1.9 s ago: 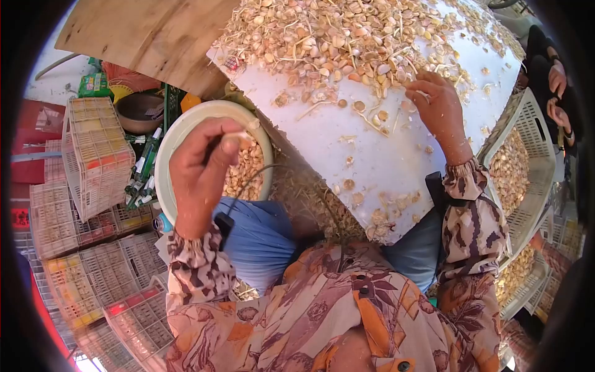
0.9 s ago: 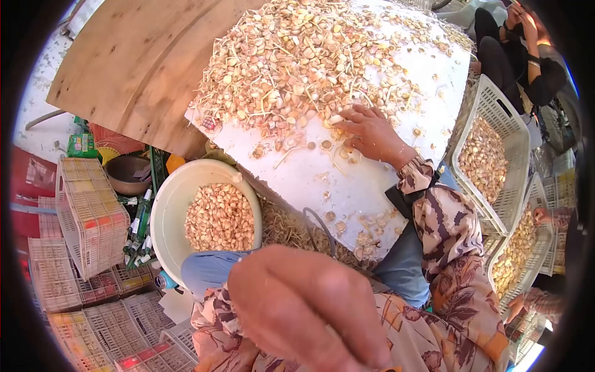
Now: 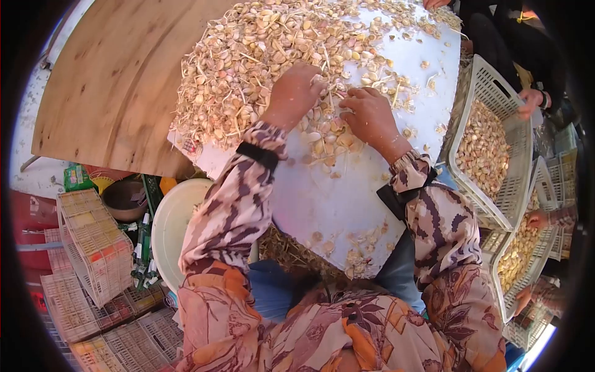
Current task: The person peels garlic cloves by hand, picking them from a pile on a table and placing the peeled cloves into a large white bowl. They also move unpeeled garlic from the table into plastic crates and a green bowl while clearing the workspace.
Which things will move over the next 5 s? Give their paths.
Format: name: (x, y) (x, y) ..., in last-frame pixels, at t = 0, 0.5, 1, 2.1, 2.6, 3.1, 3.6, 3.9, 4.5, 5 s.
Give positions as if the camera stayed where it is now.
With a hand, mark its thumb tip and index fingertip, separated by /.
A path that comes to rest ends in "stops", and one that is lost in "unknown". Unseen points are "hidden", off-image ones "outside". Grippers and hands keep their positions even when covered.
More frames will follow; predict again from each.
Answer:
handful of garlic cloves: hidden (323, 95) (340, 109) (329, 114) (402, 109) (409, 101) (408, 103) (405, 104) (398, 102) (394, 107)
left hand: (316, 81)/(318, 72) (317, 101)/(317, 88) (334, 104)/(336, 101) (326, 110)/(326, 108) (347, 190)/(350, 189) (369, 78)/(369, 76) outside (408, 357)/(389, 346) (367, 67)/(367, 66) (334, 107)/(332, 104)
right hand: (348, 117)/(346, 108) (339, 97)/(334, 96) (348, 103)/(342, 101) (336, 111)/(332, 110) (400, 90)/(395, 91) (414, 80)/(410, 86) (409, 82)/(403, 84) (412, 83)/(396, 85) (402, 82)/(395, 83) (352, 108)/(348, 113)

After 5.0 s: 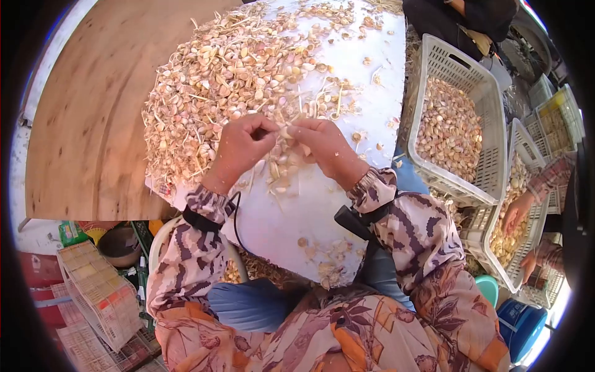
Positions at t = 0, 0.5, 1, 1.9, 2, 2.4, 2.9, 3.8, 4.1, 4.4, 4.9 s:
handful of garlic cloves: (333, 117) (327, 126) (354, 114) (373, 147) (376, 118) (379, 121) (376, 132) (325, 214) (309, 254) (295, 287) hidden
left hand: (272, 134)/(271, 131) (312, 62)/(315, 56) (326, 82)/(330, 80) (332, 94)/(338, 91) (327, 89)/(331, 84) (266, 132)/(269, 121) (302, 123)/(305, 114) (263, 244)/(282, 236) (298, 271)/(310, 271) (281, 293)/(288, 291) (268, 178)/(268, 174)
right hand: (290, 131)/(288, 136) (327, 104)/(325, 106) (355, 93)/(349, 92) (381, 139)/(360, 151) (383, 104)/(361, 102) (387, 104)/(375, 99) (374, 119)/(368, 115) (311, 218)/(312, 206) (297, 279)/(306, 277) (292, 282)/(290, 282) (337, 276)/(340, 276)

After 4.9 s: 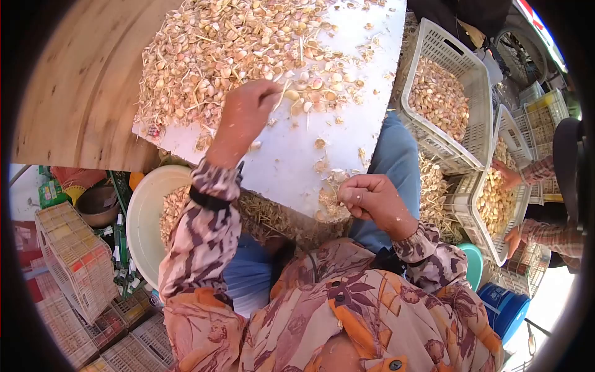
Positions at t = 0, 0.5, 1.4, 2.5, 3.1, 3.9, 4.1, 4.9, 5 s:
handful of garlic cloves: hidden hidden (366, 73) (326, 96) hidden hidden hidden (239, 169) (207, 175)
left hand: (275, 96)/(275, 93) (318, 75)/(321, 72) (139, 236)/(135, 229) (232, 107)/(229, 85) outside (223, 122)/(225, 115) (251, 103)/(251, 99) outside outside
right hand: (338, 200)/(340, 203) (390, 113)/(384, 113) (358, 72)/(353, 68) (323, 83)/(317, 84) (281, 78)/(283, 68) outside (390, 354)/outside (230, 151)/(222, 155) (195, 156)/(189, 161)

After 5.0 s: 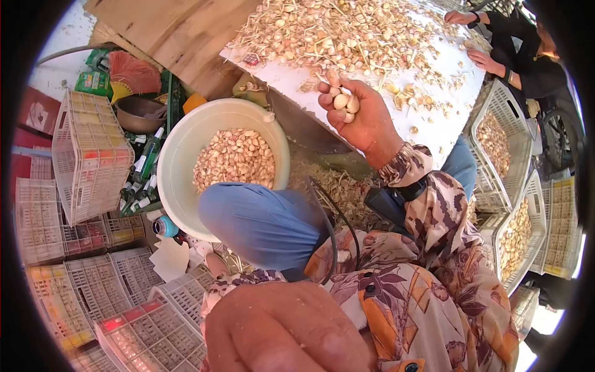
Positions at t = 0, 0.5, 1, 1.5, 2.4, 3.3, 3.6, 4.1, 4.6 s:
handful of garlic cloves: (344, 101) (222, 128) hidden hidden hidden hidden hidden hidden hidden
small bunch of garlic cloves: hidden hidden hidden hidden hidden (406, 106) (410, 103) (398, 89) hidden
left hand: outside outside (208, 117)/(211, 107) (391, 64)/(389, 64) (499, 85)/(485, 57) (404, 95)/(409, 100) (404, 90)/(414, 96) (398, 75)/(405, 79) (455, 131)/(453, 137)
right hand: (344, 80)/(332, 82) (210, 114)/(232, 95) (444, 84)/(441, 83) (438, 86)/(436, 83) (420, 67)/(418, 68) (520, 227)/(519, 224) (480, 150)/(466, 121) (429, 81)/(427, 78) (455, 140)/(458, 131)

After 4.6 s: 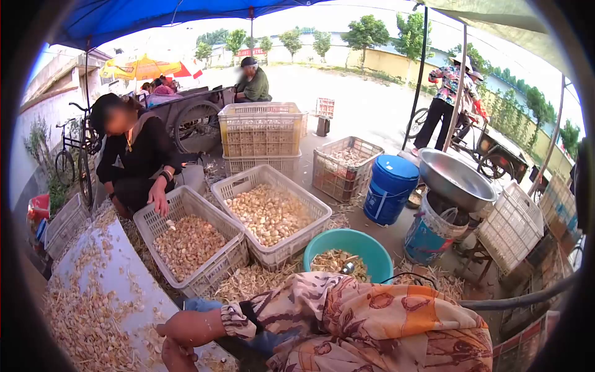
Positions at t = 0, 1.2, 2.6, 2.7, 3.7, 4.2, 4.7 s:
small bunch of garlic cloves: hidden (149, 371) outside outside hidden hidden hidden
partial garlic bulb: hidden hidden hidden hidden (200, 308) (260, 286) (259, 298)
left hand: (171, 337)/(177, 336) (140, 370)/(147, 368) outside outside outside (256, 291)/(246, 282) (264, 300)/(255, 292)
right hand: (178, 342)/(170, 335) (175, 327)/(181, 335) outside (141, 359)/(142, 369) (203, 299)/(204, 303) (262, 282)/(263, 288) (259, 293)/(266, 301)

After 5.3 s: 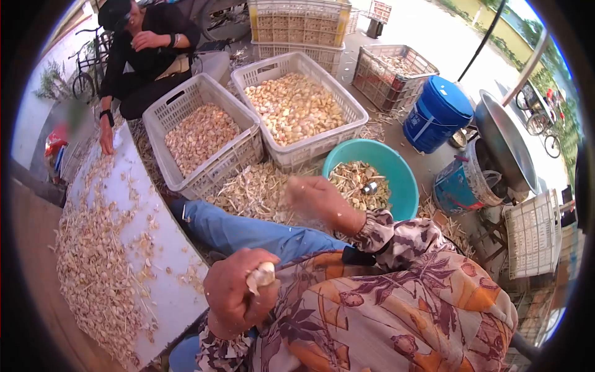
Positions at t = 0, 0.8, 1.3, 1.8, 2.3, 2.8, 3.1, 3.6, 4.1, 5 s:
partial garlic bulb: (261, 276) outside (193, 326) (192, 357) (138, 327) hidden hidden hidden hidden hidden
left hand: (272, 270)/(267, 257) (259, 349)/(248, 338) (195, 328)/(186, 315) (171, 361)/(174, 342) (116, 326)/(116, 308) (138, 251)/(157, 235) (240, 353)/(238, 349) (275, 343)/(271, 343) (256, 346)/(251, 345) (126, 294)/(126, 292)
right hand: (290, 179)/(292, 204) (256, 208)/(240, 198) (190, 318)/(193, 321) (167, 344)/(169, 342) (224, 263)/(223, 265) (232, 229)/(223, 226) (91, 324)/(78, 331) (119, 333)/(110, 323) (77, 310)/(77, 303) (105, 222)/(110, 225)

